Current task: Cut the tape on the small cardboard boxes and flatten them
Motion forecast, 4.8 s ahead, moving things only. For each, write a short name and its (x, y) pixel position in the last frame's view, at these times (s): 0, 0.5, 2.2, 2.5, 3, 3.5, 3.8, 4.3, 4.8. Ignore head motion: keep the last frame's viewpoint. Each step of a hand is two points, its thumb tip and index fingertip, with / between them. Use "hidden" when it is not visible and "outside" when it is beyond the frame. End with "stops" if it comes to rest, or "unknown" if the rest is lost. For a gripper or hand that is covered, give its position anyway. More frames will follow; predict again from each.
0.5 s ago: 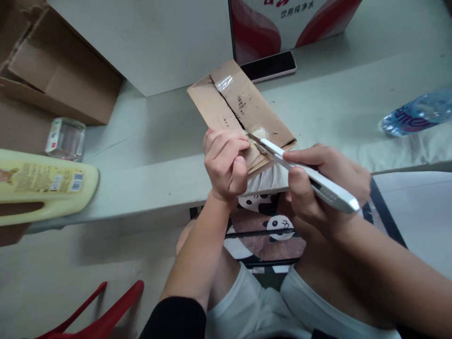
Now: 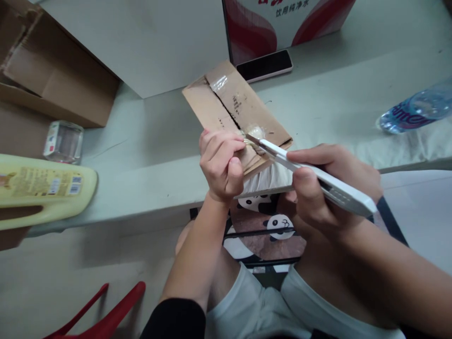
small brown cardboard box: (235, 119) (236, 114) (237, 113) (228, 113) (209, 114) (204, 112) (208, 111) (203, 112) (191, 110)
white utility knife: hidden hidden hidden (296, 143) (281, 152) (279, 152) stops
left hand: (236, 157)/(247, 154) (238, 159)/(248, 153) (248, 157)/(222, 119) (219, 144)/(203, 111) (188, 130)/(182, 116) (169, 129)/(165, 114) (168, 131)/(164, 118) (157, 125)/(150, 106) (136, 149)/(107, 141)
right hand: (292, 167)/(285, 162) (277, 164)/(277, 151) (320, 168)/(317, 143) (273, 155)/(282, 123) (266, 168)/(281, 138) (266, 168)/(280, 139) (266, 167)/(279, 140) (265, 170)/(278, 141) (262, 176)/(274, 143)

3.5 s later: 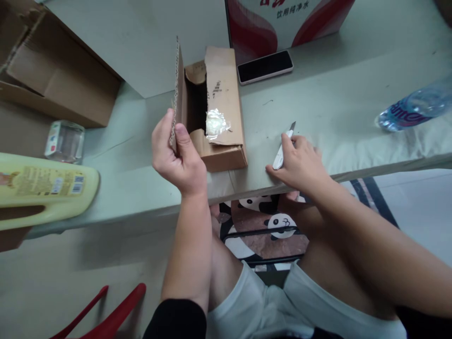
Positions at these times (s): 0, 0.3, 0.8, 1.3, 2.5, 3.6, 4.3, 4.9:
small brown cardboard box: (210, 110) (214, 108) (209, 110) (196, 109) (232, 121) (225, 115) (231, 128) (205, 140)
left hand: (177, 126)/(172, 112) (176, 128)/(172, 115) (165, 123)/(158, 104) (142, 147)/(114, 139) (185, 147)/(185, 145) (146, 137)/(177, 132) unknown
right hand: (269, 166)/(282, 138) (268, 165)/(281, 139) (267, 168)/(280, 139) (264, 174)/(276, 141) (250, 174)/(251, 144) (257, 158)/(266, 137) (287, 136)/(284, 141) (282, 136)/(273, 134)

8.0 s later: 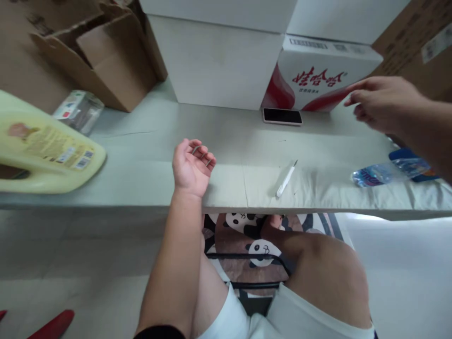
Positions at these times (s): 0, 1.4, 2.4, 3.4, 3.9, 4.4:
left hand: (186, 133)/(197, 145) (134, 153)/(142, 148) (164, 168)/(162, 172) (176, 169)/(169, 170) (172, 172)/(165, 173) (168, 173)/(161, 175)
right hand: (349, 97)/(335, 95) (106, 104)/(104, 119) (142, 122)/(146, 125) (166, 130)/(164, 131) (163, 128)/(162, 130) (160, 129)/(156, 130)

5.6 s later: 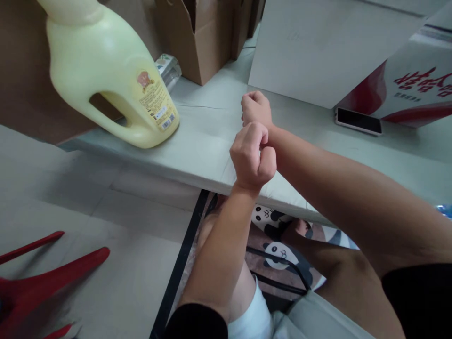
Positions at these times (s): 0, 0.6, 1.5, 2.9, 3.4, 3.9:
small brown cardboard box: (199, 38) (187, 27) (220, 44) hidden (371, 166) (363, 169)
left hand: (264, 152)/(264, 152) (208, 112)/(206, 124) (208, 115)/(199, 112) (234, 105)/(238, 97) (286, 106)/(298, 128) (324, 117)/(318, 117)
right hand: (244, 98)/(241, 103) (190, 42)/(178, 33) (249, 73)/(240, 69) unknown

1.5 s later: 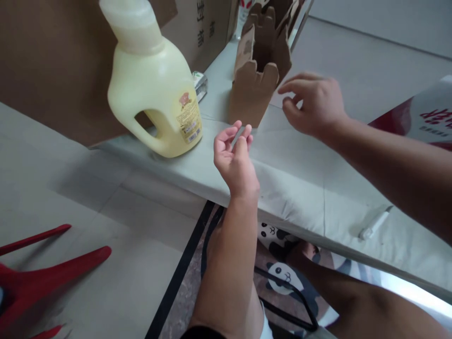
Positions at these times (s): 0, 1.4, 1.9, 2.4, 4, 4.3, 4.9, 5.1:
small brown cardboard box: (258, 72) hidden (415, 208) (400, 207) (444, 172) (423, 172) (396, 167) (399, 170)
left hand: (241, 136)/(234, 133) (271, 131)/(275, 123) (326, 138)/(337, 160) (358, 150)/(351, 148) (360, 172)/(328, 182) (331, 169)/(319, 186) (373, 157)/(363, 136) (375, 160)/(365, 139)

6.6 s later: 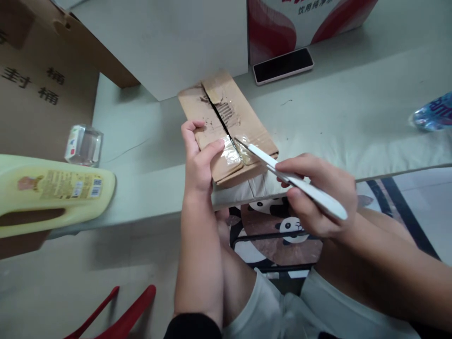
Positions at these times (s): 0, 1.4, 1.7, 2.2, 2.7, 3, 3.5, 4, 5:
white utility knife: (291, 179) hidden hidden (332, 183) (347, 144) (285, 141) (281, 131) (281, 131) hidden
small brown cardboard box: (227, 130) (230, 128) (231, 128) (230, 130) (225, 123) (201, 119) (220, 115) (224, 116) (231, 124)
left hand: (222, 142)/(200, 127) (224, 141)/(202, 128) (222, 138)/(202, 128) (216, 136)/(203, 125) (220, 143)/(190, 106) (156, 134)/(155, 124) (187, 147)/(159, 141) (194, 144)/(166, 144) (183, 148)/(187, 142)

